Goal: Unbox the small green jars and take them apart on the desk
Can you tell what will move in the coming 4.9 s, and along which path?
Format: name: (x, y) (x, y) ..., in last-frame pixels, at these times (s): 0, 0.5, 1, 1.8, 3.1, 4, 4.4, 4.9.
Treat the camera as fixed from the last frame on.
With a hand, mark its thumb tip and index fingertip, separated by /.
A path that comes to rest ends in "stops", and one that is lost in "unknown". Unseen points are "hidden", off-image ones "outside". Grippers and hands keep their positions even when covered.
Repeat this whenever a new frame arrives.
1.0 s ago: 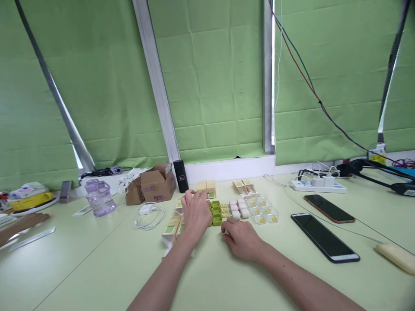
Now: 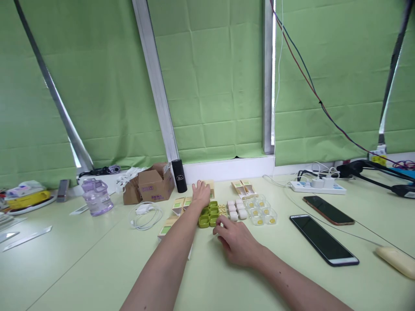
small tan carton with green label: (212, 193) (215, 191) (228, 206) (232, 227) (230, 230) (224, 216) stops
left hand: (205, 198)/(209, 189) (212, 192)/(214, 183) (224, 205)/(222, 195) (221, 225)/(224, 212) (227, 240)/(225, 219) (223, 224)/(222, 214) (221, 223)/(226, 221) (221, 224)/(227, 221)
right hand: (224, 240)/(217, 237) (227, 230)/(218, 227) (248, 203)/(242, 198) (245, 231)/(232, 212) (243, 219)/(235, 209) (237, 221)/(235, 208) (234, 227)/(233, 208) (235, 226)/(233, 208)

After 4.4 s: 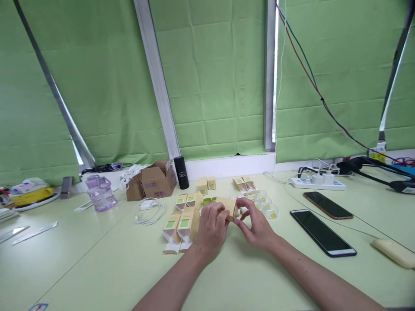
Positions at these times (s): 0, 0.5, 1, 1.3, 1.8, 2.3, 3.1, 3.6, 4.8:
left hand: (225, 217)/(230, 215) (225, 218)/(230, 214) (225, 219)/(226, 205) (227, 219)/(225, 204) (225, 218)/(223, 202) (225, 218)/(229, 201) (224, 218)/(224, 200) (222, 219)/(224, 200) (226, 220)/(231, 203)
right hand: (237, 220)/(236, 202) (238, 219)/(236, 202) (244, 212)/(241, 199) (247, 208)/(246, 195) (253, 212)/(238, 205) (248, 209)/(238, 202) (240, 213)/(236, 215) (238, 220)/(233, 209) (239, 208)/(240, 213)

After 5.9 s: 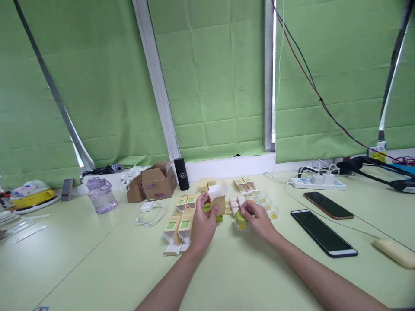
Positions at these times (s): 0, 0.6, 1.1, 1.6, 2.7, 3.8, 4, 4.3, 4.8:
small tan carton with green label: (217, 201) (217, 202) (220, 203) (227, 208) (223, 199) (228, 200) (228, 200) (227, 199) (226, 204)
clear plastic jar base: (241, 225) (239, 234) stops
left hand: (216, 204)/(208, 194) (214, 201)/(210, 198) (214, 200)/(216, 199) (220, 203)/(219, 201) (222, 211)/(218, 198) (219, 207)/(221, 199) (217, 207)/(220, 199) (223, 209)/(220, 202) (223, 206)/(219, 201)
right hand: (241, 209)/(243, 215) (240, 219)/(240, 222) (236, 216)/(234, 216) (233, 213)/(231, 211) (226, 204)/(226, 199) (233, 200)/(232, 204) (232, 201)/(231, 203) stops

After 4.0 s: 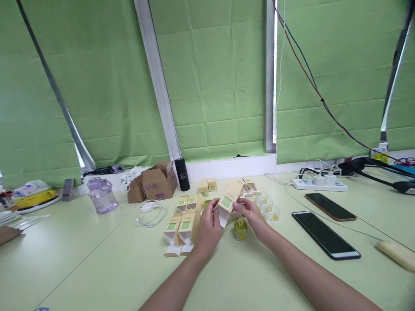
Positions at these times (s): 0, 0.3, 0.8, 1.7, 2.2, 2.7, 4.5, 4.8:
small tan carton with green label: (229, 201) (228, 200) (227, 205) (226, 205) (226, 203) (235, 207) (231, 188) (232, 188)
left hand: (218, 207)/(221, 200) (224, 210)/(221, 202) (224, 207)/(220, 202) (222, 208)/(220, 202) (219, 206)/(218, 201) (221, 215)/(231, 215) (228, 187)/(224, 186) (232, 193)/(231, 188)
right hand: (233, 202)/(232, 204) (233, 203)/(233, 203) (232, 204)/(233, 201) (232, 207)/(228, 208) (233, 204)/(230, 202) (241, 198)/(239, 197) (237, 205)/(236, 209) (237, 205)/(237, 209)

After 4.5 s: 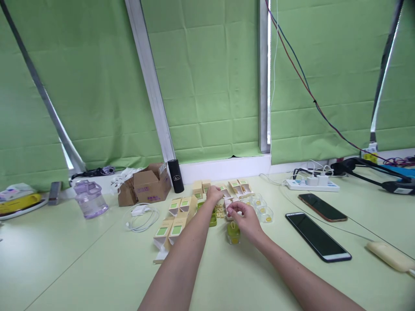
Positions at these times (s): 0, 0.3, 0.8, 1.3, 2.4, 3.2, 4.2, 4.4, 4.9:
green jar top with white insert: (233, 231) (233, 231) (233, 231) (233, 231) (222, 212) (228, 207) (224, 210) (224, 212) (224, 215)
clear plastic jar base: (233, 239) (233, 239) (233, 239) (233, 239) (227, 214) (233, 207) (229, 210) (229, 212) (229, 214)
left hand: (222, 189)/(218, 188) (226, 195)/(225, 190) (227, 193)/(226, 185) (228, 215)/(231, 209) (222, 209)/(220, 205) (220, 207)/(223, 204) (219, 207)/(220, 206) (219, 208)/(219, 209) (218, 211)/(219, 214)
right hand: (228, 208)/(228, 212) (229, 209)/(229, 213) (234, 204)/(232, 206) (238, 203)/(237, 207) (229, 210)/(228, 206) (235, 206)/(229, 211) (228, 217)/(231, 201) (226, 222)/(229, 203) (225, 223)/(226, 205)

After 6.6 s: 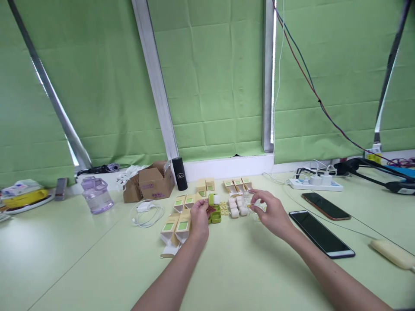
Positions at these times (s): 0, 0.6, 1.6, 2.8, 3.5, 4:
green jar top with white insert: (213, 200) (214, 200) (219, 207) (231, 207) stops
clear plastic jar base: (249, 203) (278, 223) stops
left hand: (210, 199)/(209, 202) (211, 200)/(210, 202) (217, 206)/(217, 207) (219, 201)/(217, 205) (231, 210)/(229, 204) (229, 208)/(228, 201)
right hand: (254, 205)/(253, 205) (286, 226)/(283, 227) (233, 211)/(219, 201) (232, 211)/(236, 207) (232, 218)/(235, 204) (233, 214)/(231, 201)

